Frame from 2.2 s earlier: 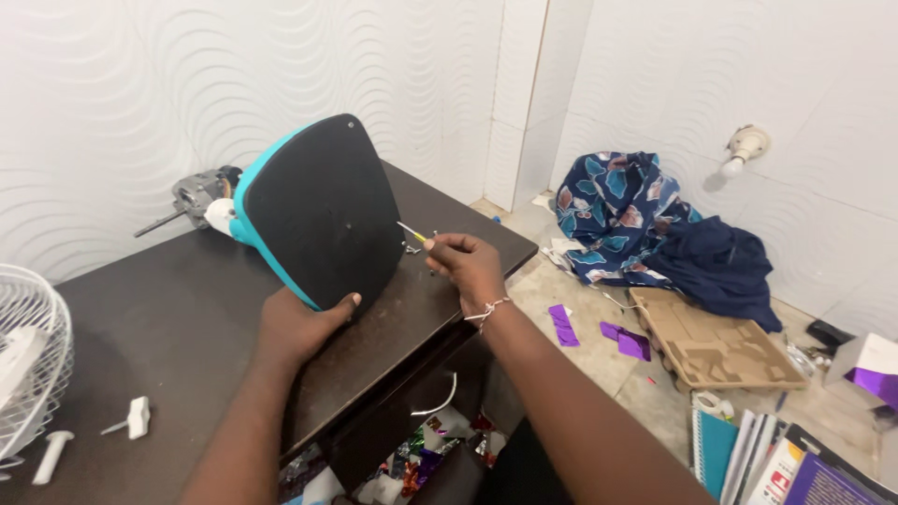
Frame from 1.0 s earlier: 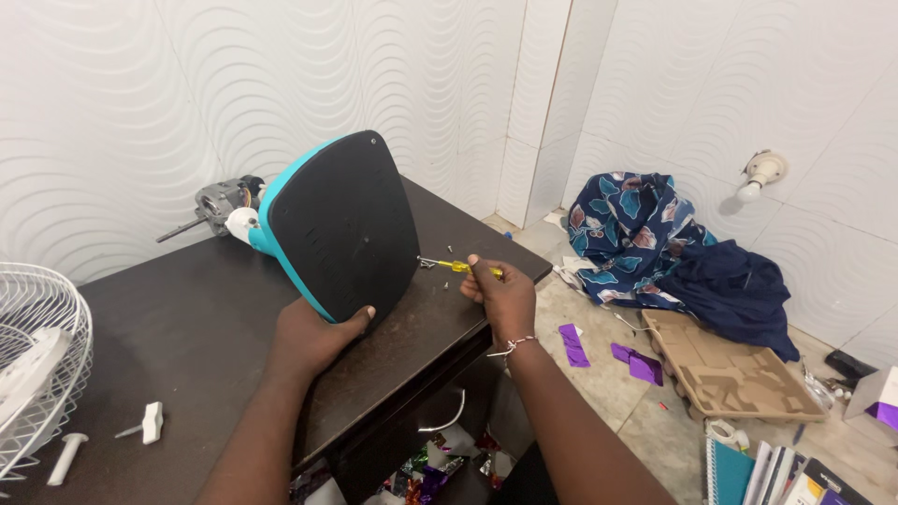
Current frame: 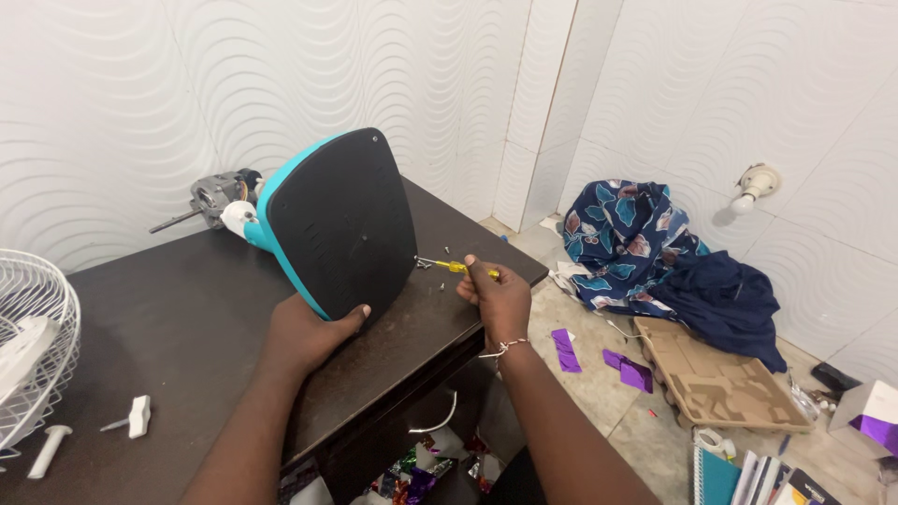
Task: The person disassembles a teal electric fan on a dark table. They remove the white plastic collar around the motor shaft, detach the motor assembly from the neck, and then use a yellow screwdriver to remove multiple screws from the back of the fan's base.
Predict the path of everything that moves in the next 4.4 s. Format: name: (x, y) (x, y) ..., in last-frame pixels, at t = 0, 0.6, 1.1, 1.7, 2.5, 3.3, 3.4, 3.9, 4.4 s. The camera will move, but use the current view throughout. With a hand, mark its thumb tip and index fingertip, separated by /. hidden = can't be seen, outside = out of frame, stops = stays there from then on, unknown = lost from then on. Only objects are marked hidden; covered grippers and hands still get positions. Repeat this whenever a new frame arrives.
yellow screwdriver: (457, 267) (462, 261) (450, 267) (464, 284) (464, 263) stops
right hand: (473, 257)/(471, 267) (469, 260)/(480, 253) (475, 249)/(480, 244) (496, 261)/(503, 251) (489, 259)/(500, 250) (482, 256)/(493, 250) (483, 257)/(493, 249) (483, 256)/(495, 248) (482, 255)/(499, 242)

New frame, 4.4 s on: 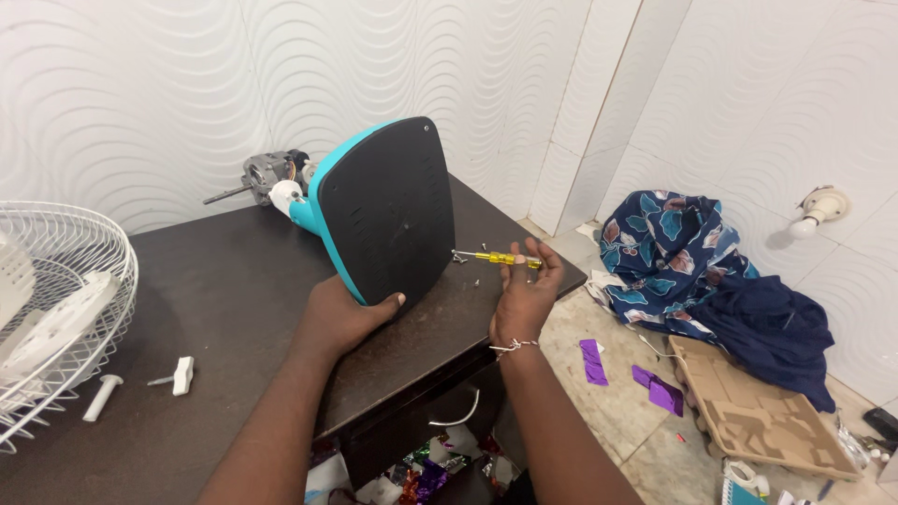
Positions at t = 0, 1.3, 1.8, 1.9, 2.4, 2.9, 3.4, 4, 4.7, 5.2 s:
yellow screwdriver: (497, 257) (481, 251) (488, 244) (484, 244) (480, 246) (478, 250) (485, 252) (495, 262) (511, 253) (511, 252)
small silver screw: (453, 251) (455, 253) (459, 245) (456, 245) (453, 251) (452, 253) (459, 254) (475, 275) (467, 285) (467, 285)
left hand: (397, 300)/(382, 279) (399, 303)/(385, 278) (398, 302)/(385, 280) (398, 302)/(382, 274) (398, 302)/(384, 276) (399, 302)/(381, 275) (397, 305)/(381, 277) (393, 309)/(379, 287) (386, 305)/(361, 273) (354, 242)/(290, 212)
right hand: (519, 257)/(538, 246) (498, 242)/(510, 222) (466, 234)/(474, 236) (458, 237)/(466, 243) (454, 250)/(467, 234) (455, 250)/(467, 241) (465, 248)/(474, 238) (478, 277)/(480, 262) (496, 257)/(493, 261) (504, 251)/(493, 261)

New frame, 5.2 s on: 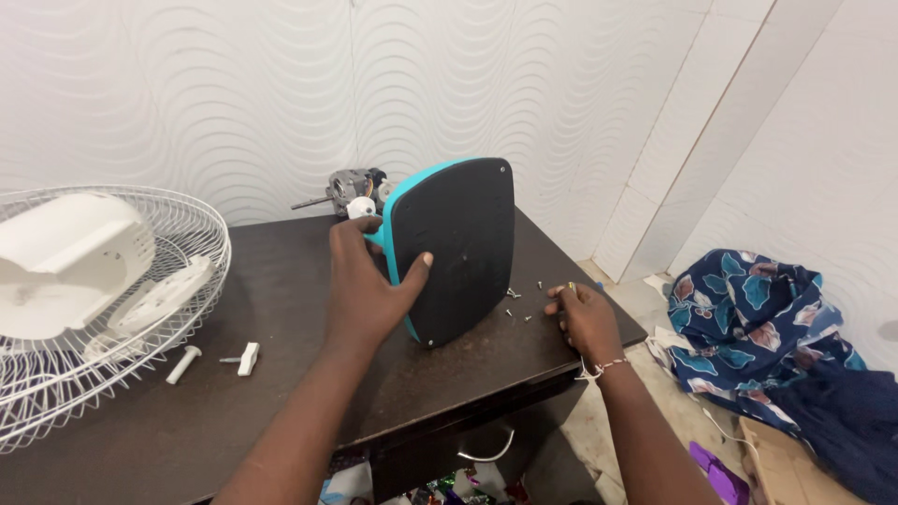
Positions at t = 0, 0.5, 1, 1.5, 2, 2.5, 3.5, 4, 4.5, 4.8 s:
yellow screwdriver: (572, 290) (566, 323) (550, 277) (545, 197) (546, 193) (547, 190) (549, 187) (558, 178) (559, 184) (553, 187)
teal fan body with black base: (446, 250) (451, 254) (451, 257) (450, 253) (453, 253) (454, 251) (458, 247) (466, 252) stops
left hand: (426, 259)/(374, 224) (429, 236)/(405, 179) (430, 232)/(421, 164) (450, 212)/(424, 160) (454, 220)/(464, 149) (459, 215)/(470, 154) (464, 210)/(477, 151) (476, 211)/(486, 160) stops
right hand: (565, 288)/(552, 296) (578, 284)/(557, 296) (576, 262)/(561, 274) (556, 189)/(543, 194) (556, 183)/(544, 195) (556, 182)/(544, 195) (558, 179)/(546, 194) (565, 170)/(558, 180) (565, 170)/(552, 198) (550, 173)/(544, 204)

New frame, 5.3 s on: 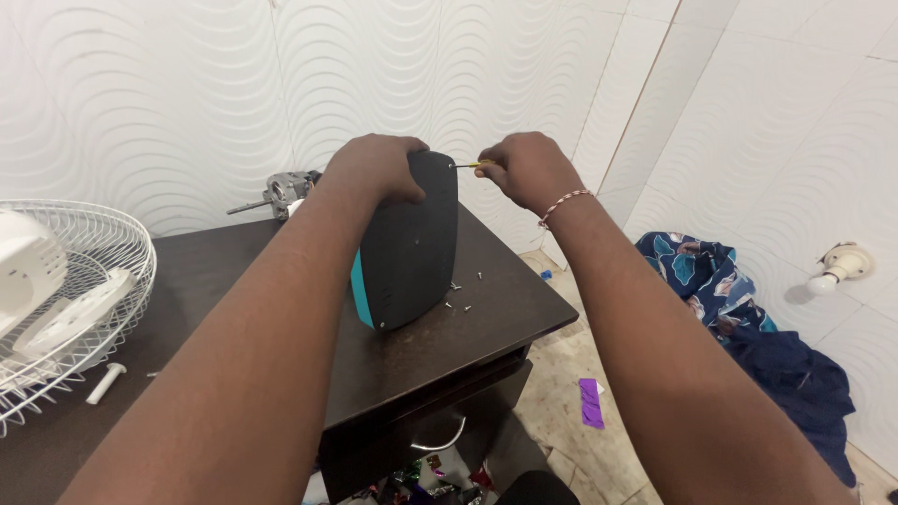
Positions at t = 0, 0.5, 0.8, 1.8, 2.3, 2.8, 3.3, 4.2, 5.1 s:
yellow screwdriver: (481, 166) (496, 153) (502, 168) (496, 170) (498, 167) (499, 167) (502, 164) (500, 168) (505, 171)
left hand: (413, 202)/(423, 152) (413, 203)/(423, 152) (414, 203)/(423, 151) (413, 201)/(422, 149) (415, 201)/(420, 150) (415, 207)/(419, 99) (414, 204)/(423, 148) stops
right hand: (472, 172)/(482, 162) (482, 142)/(494, 147) (493, 162)/(511, 154) (505, 164)/(531, 155) (512, 165)/(542, 148) (516, 162)/(540, 147) (517, 154)/(540, 141) (511, 161)/(535, 149) (520, 164)/(546, 154)

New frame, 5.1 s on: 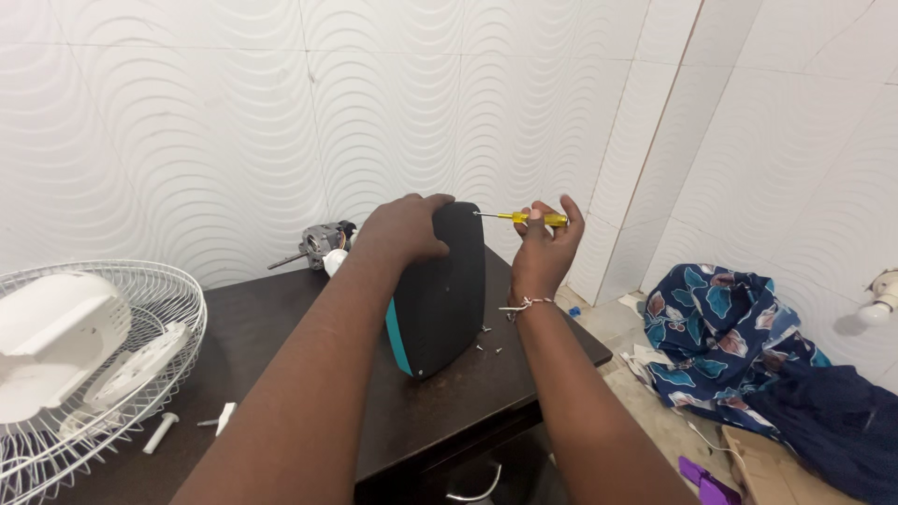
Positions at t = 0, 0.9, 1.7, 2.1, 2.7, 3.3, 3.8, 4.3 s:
yellow screwdriver: (522, 217) (518, 216) (525, 201) (494, 208) (497, 212) (497, 217) (501, 215) (525, 283)
small silver screw: (476, 213) (474, 213) (476, 214) (475, 210) (474, 213) (472, 214) (474, 212) (501, 277)
right hand: (535, 211)/(560, 200) (524, 207)/(548, 194) (525, 193)/(564, 170) (474, 202)/(482, 207) (473, 211)/(482, 207) (470, 210)/(480, 212) (474, 209)/(480, 211) (504, 280)/(510, 281)

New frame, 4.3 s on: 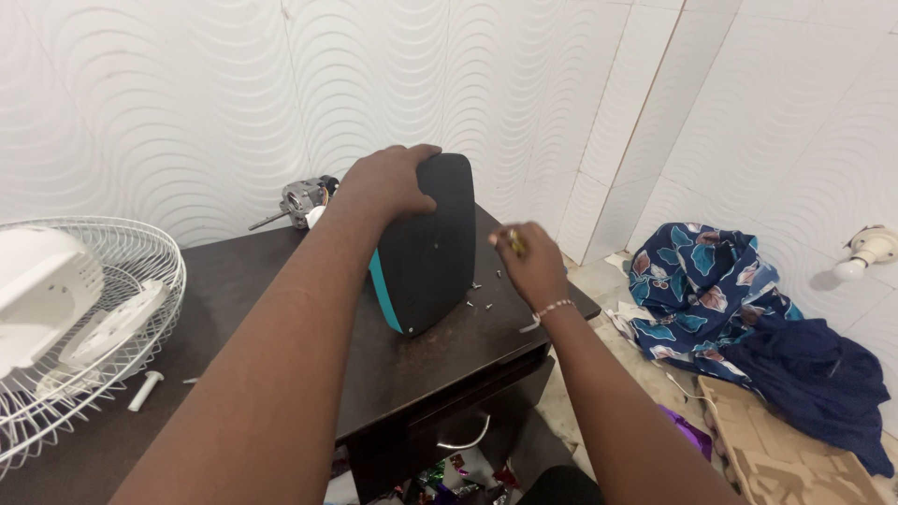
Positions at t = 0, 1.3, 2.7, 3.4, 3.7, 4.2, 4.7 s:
yellow screwdriver: (516, 243) (500, 284) (517, 278) (447, 345) (450, 358) stops
teal fan body with black base: (425, 245) (408, 251) (414, 237) (422, 237) stops
small silver screw: (492, 236) (474, 307) stops
left hand: (427, 209)/(435, 148) (385, 217)/(323, 149) (422, 327)/(397, 310) (420, 326)/(394, 308) (417, 324)/(396, 311) stops
right hand: (494, 240)/(500, 242) (486, 284)/(500, 284) (502, 272)/(512, 267) (448, 346)/(456, 333) (457, 365)/(471, 366) (460, 362)/(454, 350) (458, 357)/(452, 348)

